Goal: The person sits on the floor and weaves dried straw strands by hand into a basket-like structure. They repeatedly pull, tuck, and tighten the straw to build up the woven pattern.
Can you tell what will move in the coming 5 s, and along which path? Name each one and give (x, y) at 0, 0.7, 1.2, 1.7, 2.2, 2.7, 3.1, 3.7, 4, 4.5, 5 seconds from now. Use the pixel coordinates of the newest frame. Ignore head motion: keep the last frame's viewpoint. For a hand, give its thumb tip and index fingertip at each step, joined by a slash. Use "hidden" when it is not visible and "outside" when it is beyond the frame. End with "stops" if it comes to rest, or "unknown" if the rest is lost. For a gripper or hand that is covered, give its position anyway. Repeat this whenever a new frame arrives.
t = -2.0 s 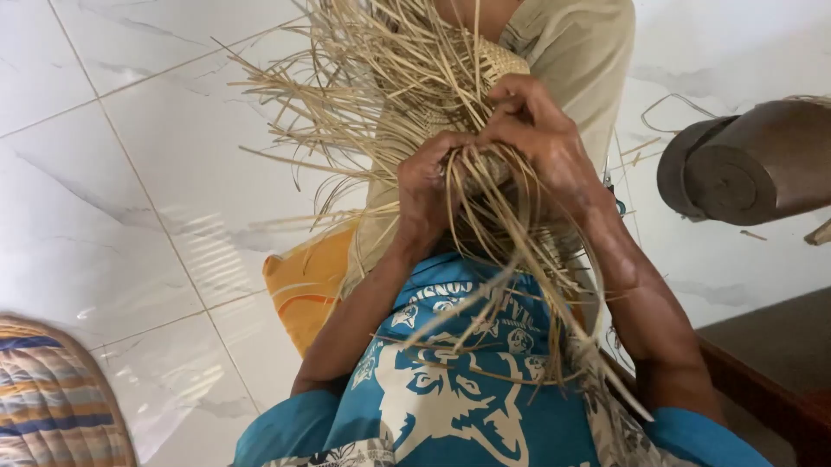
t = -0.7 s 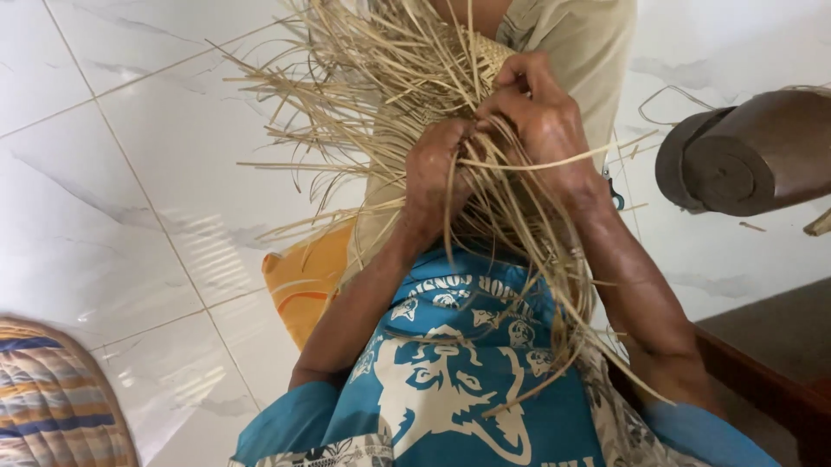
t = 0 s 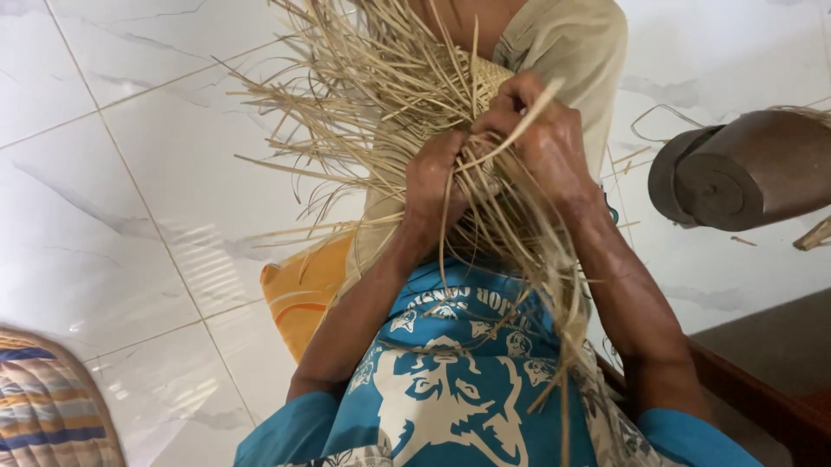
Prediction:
partly woven straw basket: (444, 106) (449, 104) (453, 105) (460, 111) (461, 123) (468, 116) (474, 109) (476, 107) (477, 108) (471, 111) (452, 118)
left hand: (489, 159)/(473, 155) (510, 146)/(500, 143) (483, 140)/(493, 130) (491, 130)/(488, 121) (362, 37)/(370, 45) (478, 155)/(453, 141) (511, 107)/(500, 117) (509, 114)/(469, 103) (505, 120)/(491, 119) (471, 148)/(462, 148) (442, 190)/(435, 185)
right hand: (482, 125)/(491, 120) (489, 155)/(488, 140) (495, 141)/(490, 131) (482, 190)/(488, 212) (497, 212)/(501, 251) (530, 145)/(518, 126) (523, 121)/(503, 103) (540, 115)/(526, 124) (425, 232)/(429, 234) (389, 246)/(397, 251) (396, 253)/(396, 258)

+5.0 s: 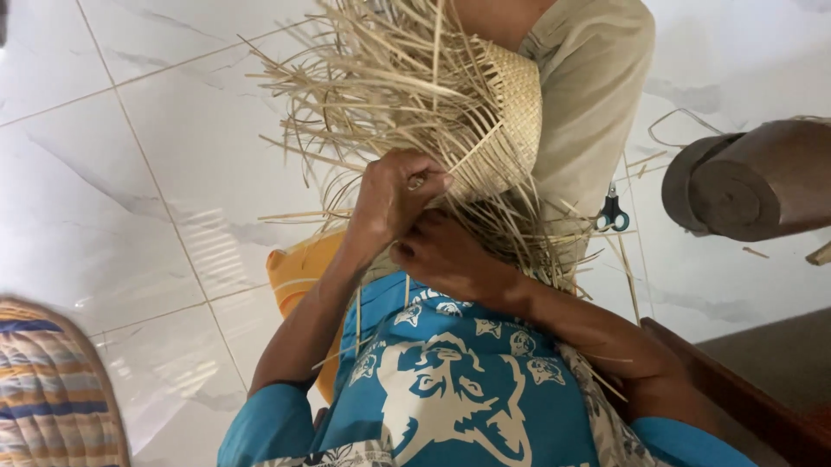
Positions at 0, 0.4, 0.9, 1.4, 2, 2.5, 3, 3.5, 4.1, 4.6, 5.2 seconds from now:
left hand: (455, 187)/(448, 181) (439, 173)/(417, 189) (444, 163)/(444, 185) (461, 161)/(462, 168) (464, 155)/(465, 153) (458, 162)/(453, 170) (469, 152)/(475, 146) (474, 145)/(477, 147) (475, 153)/(475, 157) (474, 157)/(466, 164) (465, 159)/(470, 148)
right hand: (405, 247)/(405, 253) (577, 127)/(561, 80) (458, 173)/(453, 145) (456, 161)/(464, 157) (494, 186)/(476, 173) (475, 152)/(469, 150) (563, 207)/(465, 142) (489, 186)/(480, 167) (467, 161)/(477, 152) (463, 134)/(470, 131) (559, 220)/(469, 141)

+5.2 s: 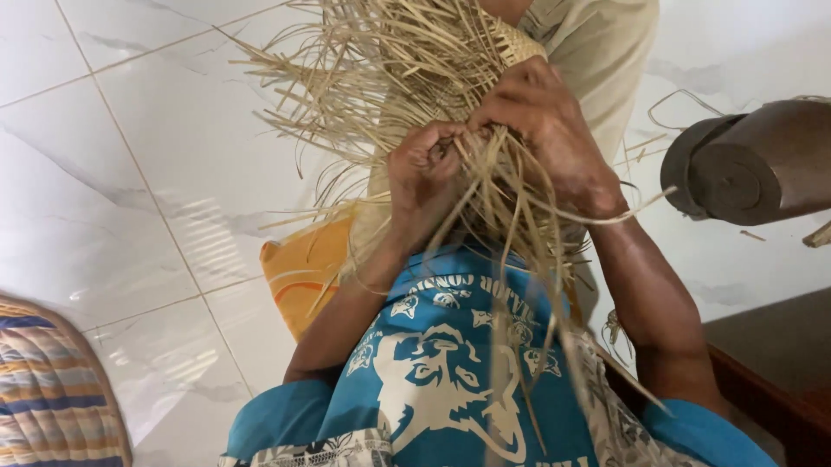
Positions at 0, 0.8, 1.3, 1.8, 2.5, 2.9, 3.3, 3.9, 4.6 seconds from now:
left hand: (464, 147)/(469, 135) (475, 129)/(491, 134) (481, 136)/(470, 140) (482, 134)/(477, 154) (479, 137)/(478, 140) (501, 140)/(486, 133) (484, 129)/(485, 141) (495, 132)/(495, 124) (506, 135)/(494, 133)
right hand: (564, 212)/(469, 128) (483, 158)/(495, 137) (489, 148)/(485, 139) (484, 161)/(484, 137) (501, 157)/(495, 154) (483, 141)/(481, 131) (493, 173)/(494, 140) (511, 118)/(504, 109) (508, 112)/(499, 117)

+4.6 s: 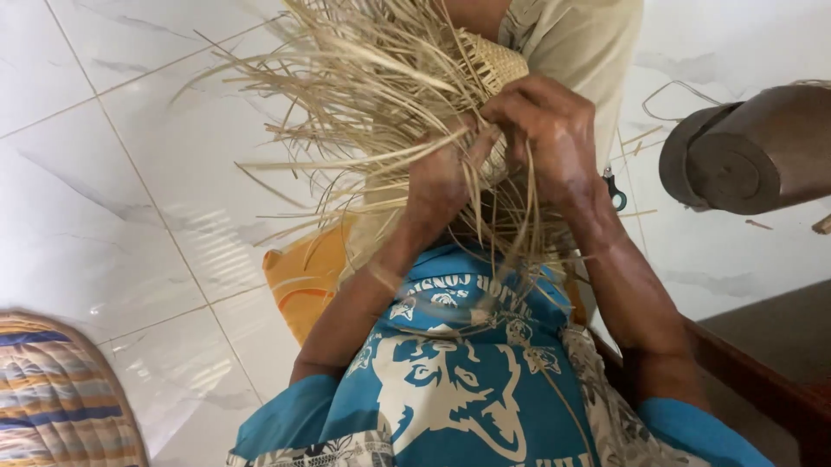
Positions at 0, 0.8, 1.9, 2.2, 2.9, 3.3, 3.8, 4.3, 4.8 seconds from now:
partly woven straw basket: (457, 101) (462, 103) (464, 102) (466, 106) (469, 110) (473, 105) (467, 99) (466, 96) (473, 96)
left hand: (494, 136)/(483, 134) (489, 127)/(488, 145) (468, 134)/(475, 152) (499, 108)/(482, 148) (432, 82)/(454, 91) (428, 103)/(454, 100) (497, 89)/(477, 126) (499, 109)/(487, 78) (514, 111)/(503, 101)
right hand: (494, 113)/(485, 118) (511, 127)/(499, 124) (512, 104)/(505, 114) (511, 156)/(523, 160) (534, 225)/(502, 225) (531, 232)/(522, 238) (530, 126)/(509, 116) (528, 110)/(498, 89) (515, 97)/(534, 82)

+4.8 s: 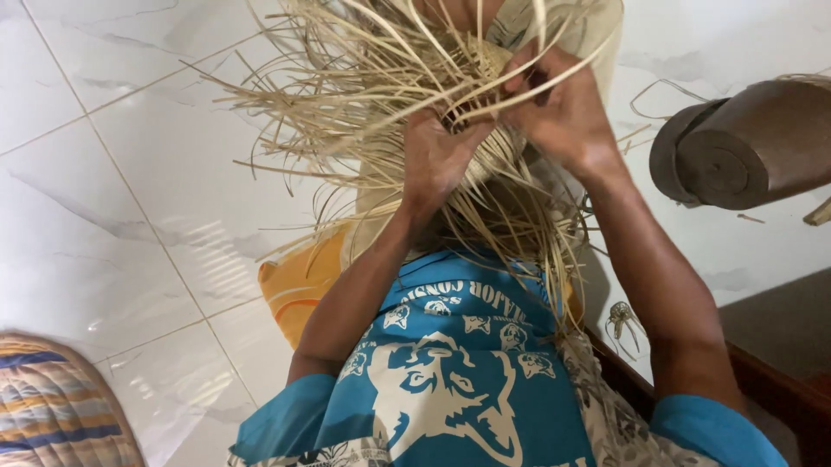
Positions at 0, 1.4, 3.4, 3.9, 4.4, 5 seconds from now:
left hand: (496, 121)/(485, 111) (467, 130)/(453, 122) unknown
right hand: (496, 107)/(513, 93) (367, 273)/(379, 277) (588, 84)/(576, 97) (582, 84)/(566, 101) (578, 88)/(560, 100) (529, 92)/(516, 59)

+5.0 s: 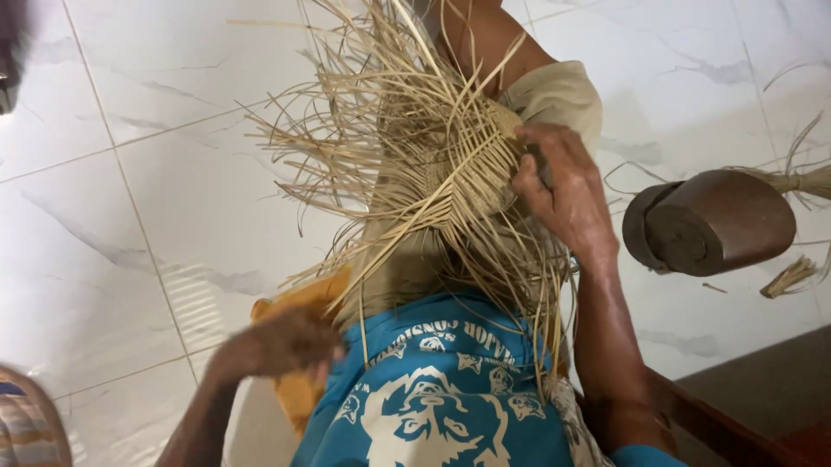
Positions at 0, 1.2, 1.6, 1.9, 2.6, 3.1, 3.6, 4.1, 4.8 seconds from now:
partly woven straw basket: (457, 158) (454, 172) (448, 173) (448, 174) (443, 170) (444, 166) (438, 168) (450, 170) (447, 168)
left hand: (335, 335)/(332, 346) (451, 212)/(441, 207) (439, 222)/(436, 215) (433, 213)/(433, 213) (439, 205)/(443, 207) (446, 208)/(440, 212) (439, 200)/(446, 195) (442, 192)/(447, 192) (452, 205)/(454, 204)
right hand: (526, 159)/(517, 134) (499, 210)/(499, 181) (490, 237)/(498, 233) (507, 211)/(508, 181) (448, 205)/(448, 202) (432, 205)/(439, 188) (445, 205)/(453, 204) (453, 218)/(454, 211) (459, 213)/(448, 196)

